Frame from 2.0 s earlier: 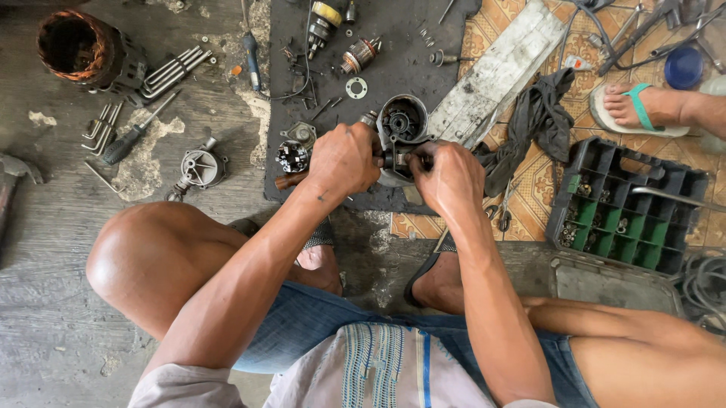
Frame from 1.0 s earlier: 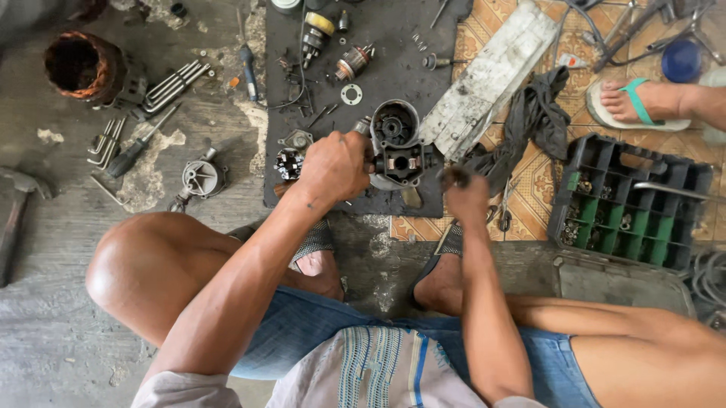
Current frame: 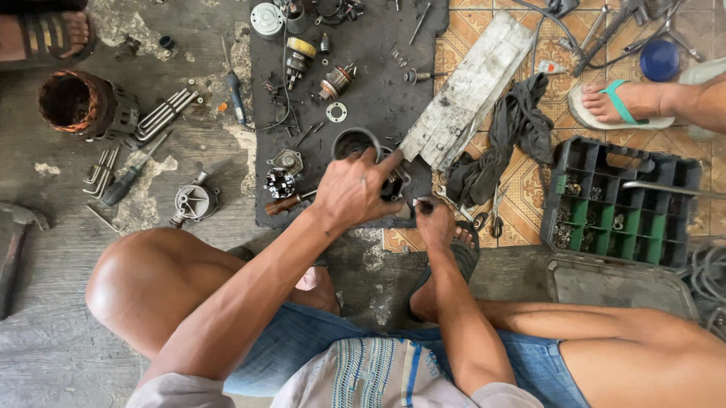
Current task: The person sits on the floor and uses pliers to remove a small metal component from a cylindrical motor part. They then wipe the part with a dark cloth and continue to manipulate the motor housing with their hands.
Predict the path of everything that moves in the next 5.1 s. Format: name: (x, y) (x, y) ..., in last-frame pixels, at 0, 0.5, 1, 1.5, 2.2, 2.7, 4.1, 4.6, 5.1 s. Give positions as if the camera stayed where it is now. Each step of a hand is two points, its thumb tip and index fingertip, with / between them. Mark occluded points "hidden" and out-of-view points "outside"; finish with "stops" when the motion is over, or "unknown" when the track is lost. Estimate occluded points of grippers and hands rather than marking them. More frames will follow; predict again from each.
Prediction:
cast metal motor housing: (365, 159) (368, 170) (383, 175) (373, 182) (382, 185) (381, 187) (382, 186) (389, 178) (369, 173)
small silver wrench: (456, 206) (456, 206) (452, 198) (466, 186) (455, 193) (464, 193) (486, 210) (483, 187) (460, 220)
left hand: (402, 211)/(399, 155) (417, 201)/(403, 147) (377, 213)/(396, 165) (374, 215)/(404, 168) (378, 216)/(399, 166) (379, 217)/(397, 163) (379, 213)/(400, 167) (398, 215)/(372, 158) (384, 210)/(414, 197)
right hand: (416, 203)/(420, 202) (417, 203)/(422, 202) (450, 206)/(460, 202) (454, 186)/(462, 179) (428, 208)/(420, 202) (437, 208)/(421, 205) (426, 207)/(419, 203) (467, 197)/(472, 197) (417, 210)/(419, 197)

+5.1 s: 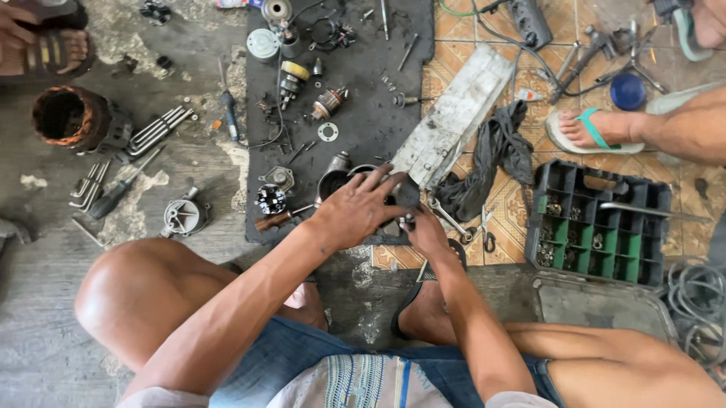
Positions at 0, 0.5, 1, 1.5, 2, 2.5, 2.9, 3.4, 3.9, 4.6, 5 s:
cast metal motor housing: (357, 190) (357, 189) (370, 177) stops
small dark sandpaper piece: (407, 221) (418, 213) (435, 181) (392, 204) stops
left hand: (372, 227)/(400, 215) (386, 251)/(365, 171) (373, 229)/(394, 177) (368, 229)/(374, 187) (368, 226)/(370, 189) (364, 229)/(369, 187) stops
right hand: (404, 228)/(406, 216) (402, 220)/(405, 217) (415, 181)/(417, 176) (383, 213)/(375, 203) (385, 212)/(381, 199) (385, 210)/(381, 201) stops

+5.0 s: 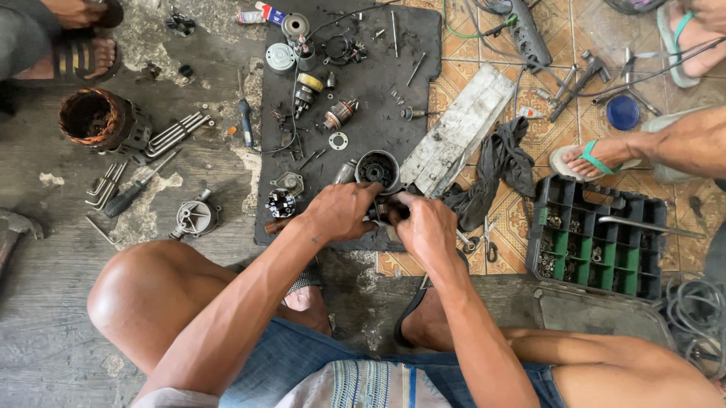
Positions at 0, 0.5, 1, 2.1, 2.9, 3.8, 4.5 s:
cast metal motor housing: (379, 184) (378, 183) (379, 183) (404, 182) (391, 181) stops
small dark sandpaper piece: (397, 210) (397, 208) (397, 209) (433, 218) (422, 216) (431, 215) (424, 229)
left hand: (373, 229)/(374, 193) (374, 228)/(375, 191) (374, 228)/(374, 193) (408, 224)/(413, 184) (392, 225)/(391, 184) stops
right hand: (397, 217)/(394, 209) (388, 216)/(390, 206) (391, 214)/(392, 203) (426, 220)/(422, 204) (415, 222)/(410, 205) (419, 219)/(416, 210) (414, 231)/(413, 226)

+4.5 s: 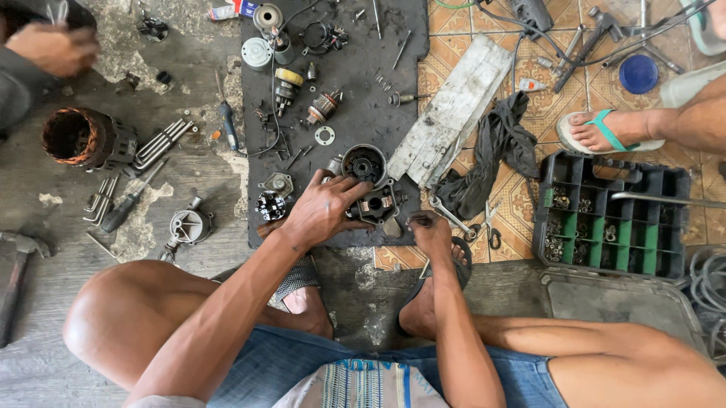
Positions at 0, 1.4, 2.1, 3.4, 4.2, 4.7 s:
cast metal motor housing: (370, 184) (369, 185) (369, 185) (349, 176) (346, 194) (346, 194)
metal plunger with thin rod: (399, 99) (399, 99) (399, 99) (398, 101) (362, 130) (343, 149)
left hand: (372, 230)/(371, 190) (372, 231)/(370, 191) (370, 229)/(367, 190) (384, 219)/(364, 187) (358, 121)/(370, 104) (338, 135)/(365, 136)
right hand: (410, 224)/(409, 218) (407, 225)/(407, 221) (409, 224)/(410, 219) (384, 97)/(403, 87) (374, 150)/(356, 133) (387, 223)/(388, 222)

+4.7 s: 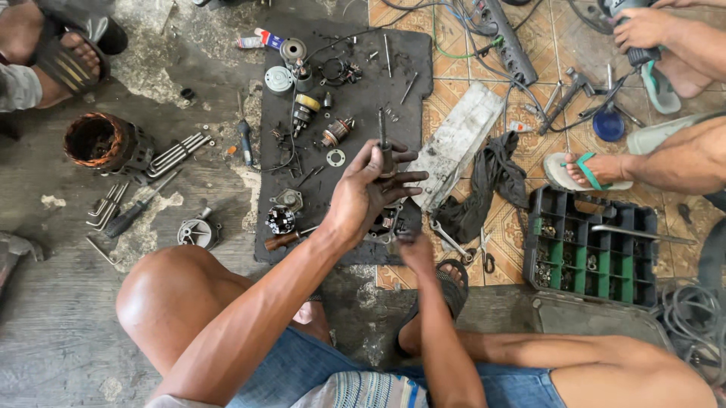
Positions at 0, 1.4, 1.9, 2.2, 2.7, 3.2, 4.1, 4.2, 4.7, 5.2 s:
metal plunger with thin rod: (386, 156) (429, 180) (440, 187) (442, 187) (428, 192) (416, 191) (393, 192) hidden hidden hidden
left hand: (377, 146)/(399, 149) (409, 168)/(419, 198) (423, 175)/(421, 202) (423, 180)/(414, 212) (418, 178)/(405, 220) (415, 177)/(391, 223) (401, 174)/(374, 217) (405, 180)/(378, 223) (391, 165)/(380, 223) (403, 172)/(385, 226)
right hand: (393, 240)/(393, 239) (416, 183)/(422, 174) (438, 183)/(434, 185) (444, 185)/(440, 187) (451, 187)/(447, 194) (424, 204)/(445, 182) (511, 192)/(534, 182) (477, 194)/(490, 178) (435, 185)/(439, 174) (446, 188)/(447, 172)

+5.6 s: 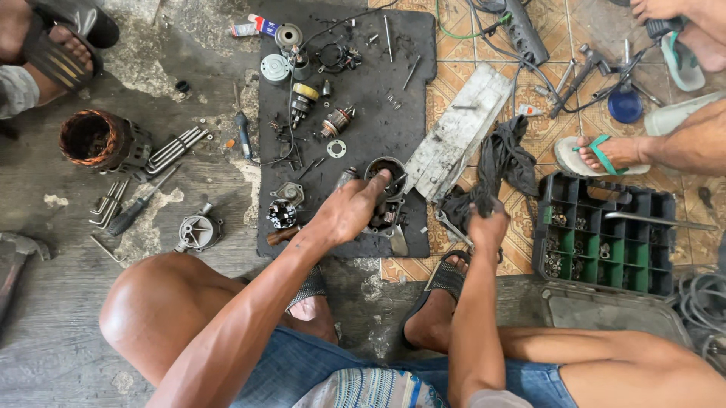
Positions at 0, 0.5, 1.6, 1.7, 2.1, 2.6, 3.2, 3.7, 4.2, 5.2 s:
metal plunger with thin rod: hidden hidden hidden hidden (443, 239) (442, 244) (431, 256) (423, 262) (418, 250) (370, 204)
dark gray cloth: (499, 168) (524, 191) (505, 226) (525, 228) (480, 249) (482, 255) (452, 280) (461, 271) (455, 260) (507, 223)
left hand: (387, 176)/(385, 215) (416, 195)/(410, 223) (449, 232)/(441, 228) (433, 229)/(427, 226) (446, 238)/(444, 233) (438, 243)/(440, 241) (435, 231)/(402, 263) (427, 236)/(395, 269) (424, 227)/(408, 268) (379, 173)/(369, 221)
right hand: (469, 206)/(489, 200) (561, 179)/(562, 176) (571, 193)/(545, 194) (641, 214)/(615, 220) (472, 242)/(477, 215) (501, 243)/(486, 219) (487, 239)/(477, 240) (460, 264)/(458, 248) (426, 255)/(448, 237) (529, 195)/(560, 187)

